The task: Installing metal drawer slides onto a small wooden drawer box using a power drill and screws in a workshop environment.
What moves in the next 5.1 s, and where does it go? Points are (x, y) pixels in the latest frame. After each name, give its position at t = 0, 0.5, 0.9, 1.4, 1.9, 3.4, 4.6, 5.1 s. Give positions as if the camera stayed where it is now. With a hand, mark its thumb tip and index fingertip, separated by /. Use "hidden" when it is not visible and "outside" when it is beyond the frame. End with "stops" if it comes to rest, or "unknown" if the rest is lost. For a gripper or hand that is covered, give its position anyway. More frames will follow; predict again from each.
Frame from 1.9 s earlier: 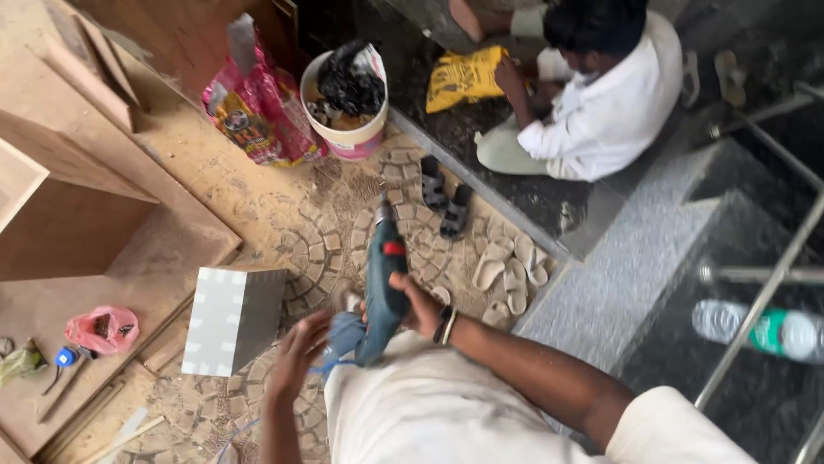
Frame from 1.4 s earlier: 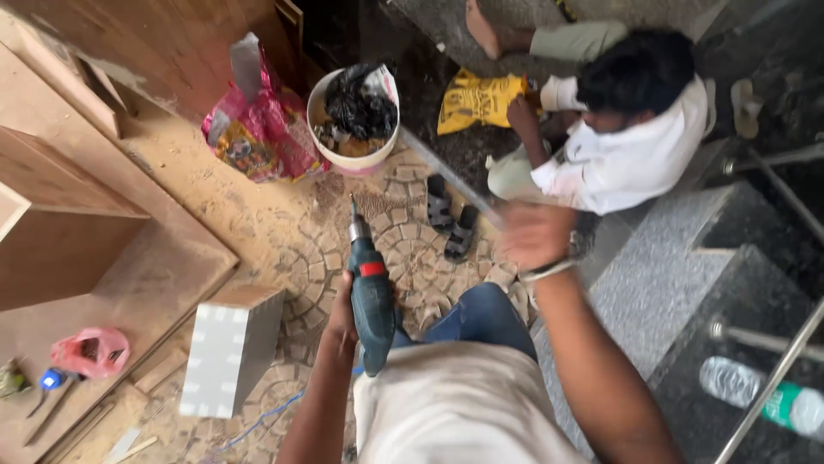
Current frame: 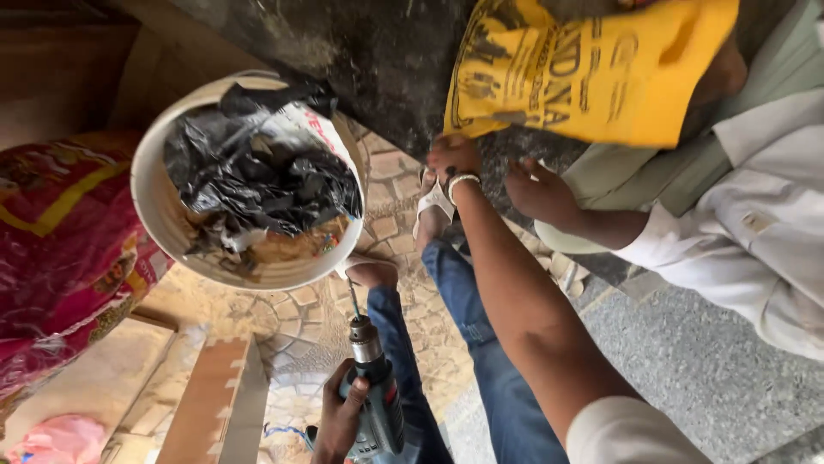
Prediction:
teal power drill: (377, 397) (399, 360) (406, 346) (400, 379) (412, 391) (438, 347) (440, 287) (437, 276)
yellow printed bag: (579, 75) (595, 65) (590, 73) (565, 66) (648, 65) (523, 101) (523, 101) (470, 59)
left hand: (368, 382)/(371, 372) (393, 340)/(396, 329) (403, 329)/(397, 320) (400, 362)/(385, 344) (411, 370)/(409, 352) (438, 325)/(434, 318) (430, 259)/(430, 262) (438, 252)/(432, 258)
right hand: (446, 129)/(442, 137) (464, 90)/(457, 45) (485, 83)/(488, 77) (635, 88)/(653, 83) (799, 61)/(819, 63) (485, 200)/(478, 197) (512, 123)/(544, 91) (492, 91)/(495, 59)

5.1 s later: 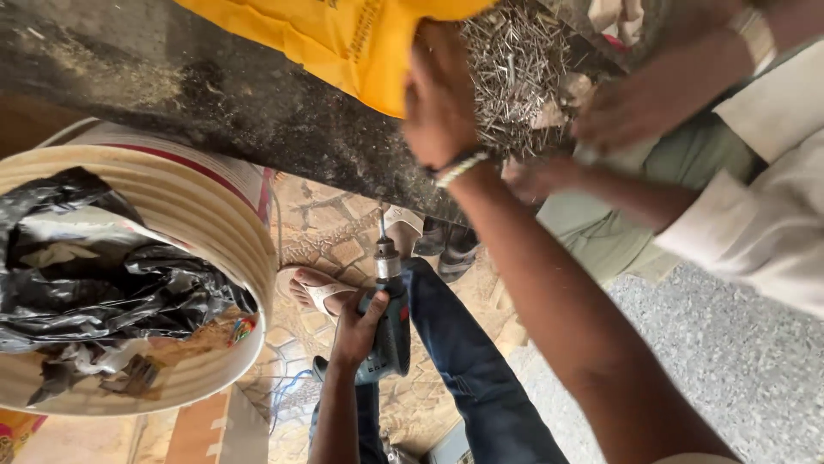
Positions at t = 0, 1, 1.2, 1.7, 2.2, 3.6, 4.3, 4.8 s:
teal power drill: (390, 320) (395, 319) (395, 318) (395, 320) (385, 320) hidden outside outside
yellow printed bag: (348, 39) (355, 54) (355, 54) (355, 54) (355, 54) (355, 54) (355, 54) hidden
small screw: hidden hidden hidden hidden (516, 85) hidden outside outside
left hand: (383, 293)/(385, 293) (392, 293)/(388, 291) (393, 293)/(390, 292) (389, 292)/(388, 293) (381, 295)/(381, 292) outside outside outside
right hand: (407, 73)/(396, 28) (449, 148)/(439, 118) (482, 100)/(477, 78) (468, 70)/(477, 56) (501, 80)/(512, 72) outside outside outside

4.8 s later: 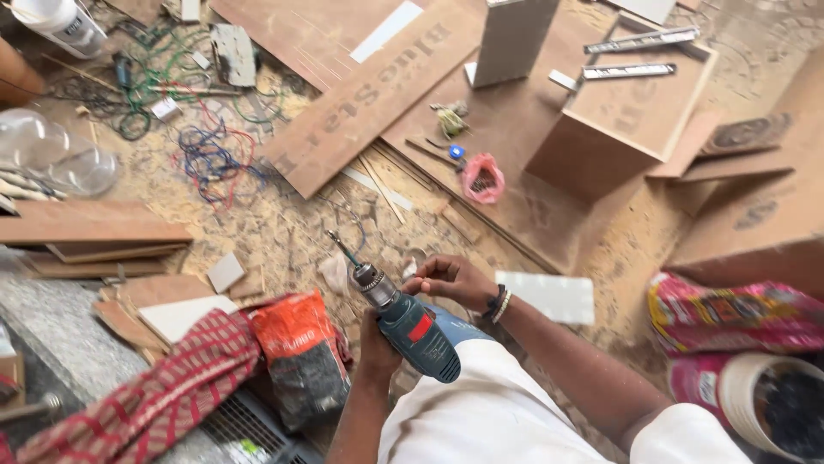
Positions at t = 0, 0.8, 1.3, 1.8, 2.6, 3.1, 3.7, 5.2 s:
teal power drill: (415, 331) (365, 85) outside outside outside outside outside outside
small screw: (415, 277) hidden hidden hidden outside outside (546, 13) (550, 10)
left hand: (381, 300)/(418, 285) (299, 100)/(308, 102) (276, 44)/(277, 50) outside outside outside (546, 13)/(549, 16) (549, 6)/(551, 13)
right hand: (426, 292)/(417, 277) (378, 123)/(374, 112) outside outside outside outside outside outside

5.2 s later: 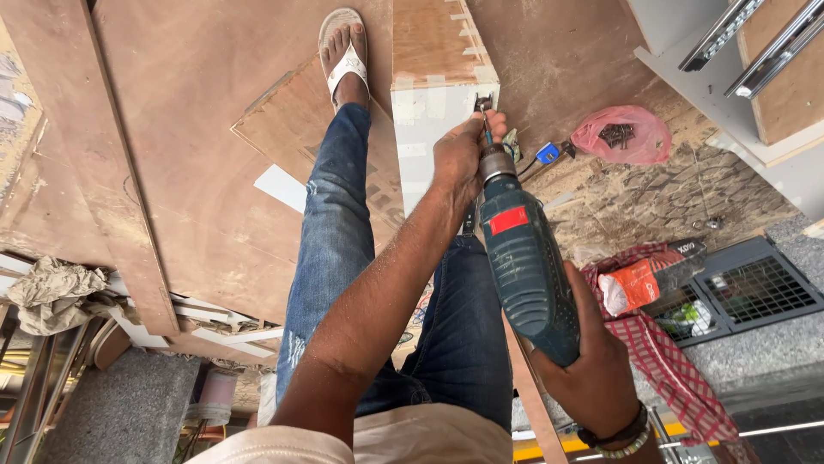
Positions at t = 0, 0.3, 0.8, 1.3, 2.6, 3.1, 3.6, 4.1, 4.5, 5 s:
teal power drill: (521, 255) (533, 252) (527, 221) (525, 221) (529, 208) (534, 204) (551, 225) (624, 307) (604, 284) (559, 300)
small white wooden drawer box: (438, 103) (438, 103) (438, 103) (438, 103) (438, 103) (438, 103) (438, 103) (440, 121) (426, 111) (390, 63)
left hand: (475, 116)/(494, 114) (534, 210)/(505, 162) (584, 291)/(593, 288) (583, 286)/(590, 284) (579, 264)/(590, 268) (571, 258)/(585, 260) (556, 259)/(567, 254) (432, 168)/(393, 139) (430, 146)/(425, 140) (459, 103)/(420, 107)
right hand: (526, 341)/(576, 263) (551, 342)/(592, 252) (556, 332)/(598, 249) (559, 326)/(600, 239) (570, 319)/(599, 214) (578, 318)/(590, 202) (603, 295)/(583, 195) (623, 408)/(667, 297) (581, 318)/(614, 293) (547, 325)/(566, 303)

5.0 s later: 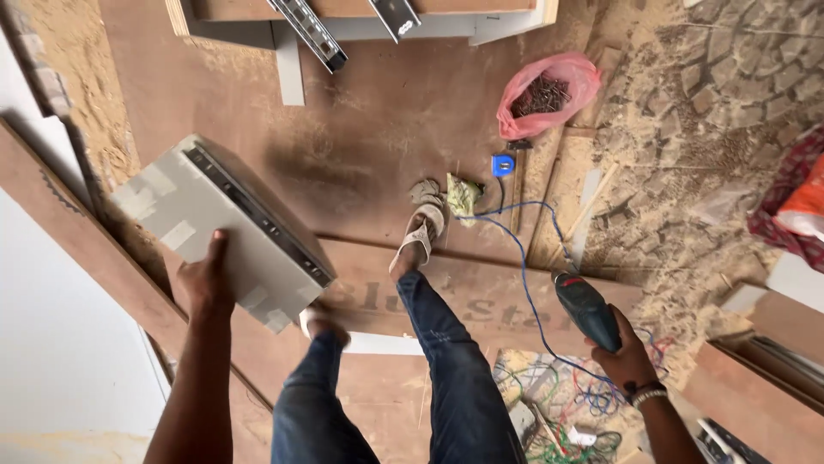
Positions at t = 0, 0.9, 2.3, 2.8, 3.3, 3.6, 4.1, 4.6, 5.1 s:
teal power drill: (586, 308) (457, 155) (490, 103) (482, 106) stops
small white wooden drawer box: (229, 232) (187, 170) stops
metal drawer slide: (306, 31) (306, 31) (306, 31) (306, 31) (295, 92) (310, 171) (375, 179) (309, 59) (238, 2)
left hand: (222, 231)/(226, 248) (268, 201)/(256, 209) unknown
right hand: (598, 349)/(610, 306) (495, 197)/(484, 139) (504, 109)/(512, 107) (369, 19)/(349, 26) (367, 132)/(359, 124) (379, 198)/(365, 188) (394, 201)/(382, 178) (325, 71)/(312, 48) outside

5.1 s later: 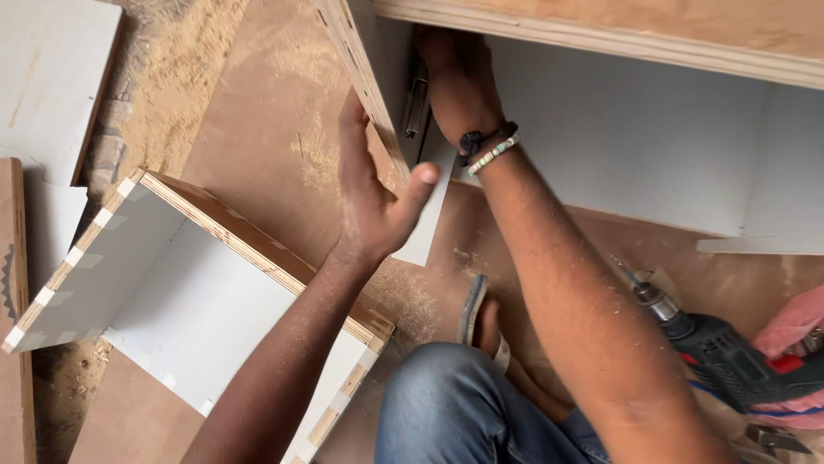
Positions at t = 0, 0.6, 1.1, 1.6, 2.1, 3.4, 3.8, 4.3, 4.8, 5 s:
metal drawer slide: (417, 97) (416, 80) (422, 80) (413, 88) (399, 96) (410, 99) (413, 105) (411, 102) (463, 107) hidden
left hand: (439, 171)/(364, 90) (417, 115)/(387, 96) (432, 102)/(396, 95) (430, 160)/(386, 148) (405, 140)/(387, 103) (404, 175)/(388, 118) (413, 168)/(394, 110) (402, 149)/(400, 109) (465, 161)/(462, 110) (628, 243)/(648, 181)
right hand: (439, 29)/(429, 29) (435, 25)/(426, 42) (429, 44)/(425, 43) (422, 44)/(414, 62) (415, 75)/(400, 63) (403, 129)/(427, 56) (401, 147)/(438, 53) (414, 91)/(438, 53) (506, 114)/(527, 80) (694, 346)/(698, 325)

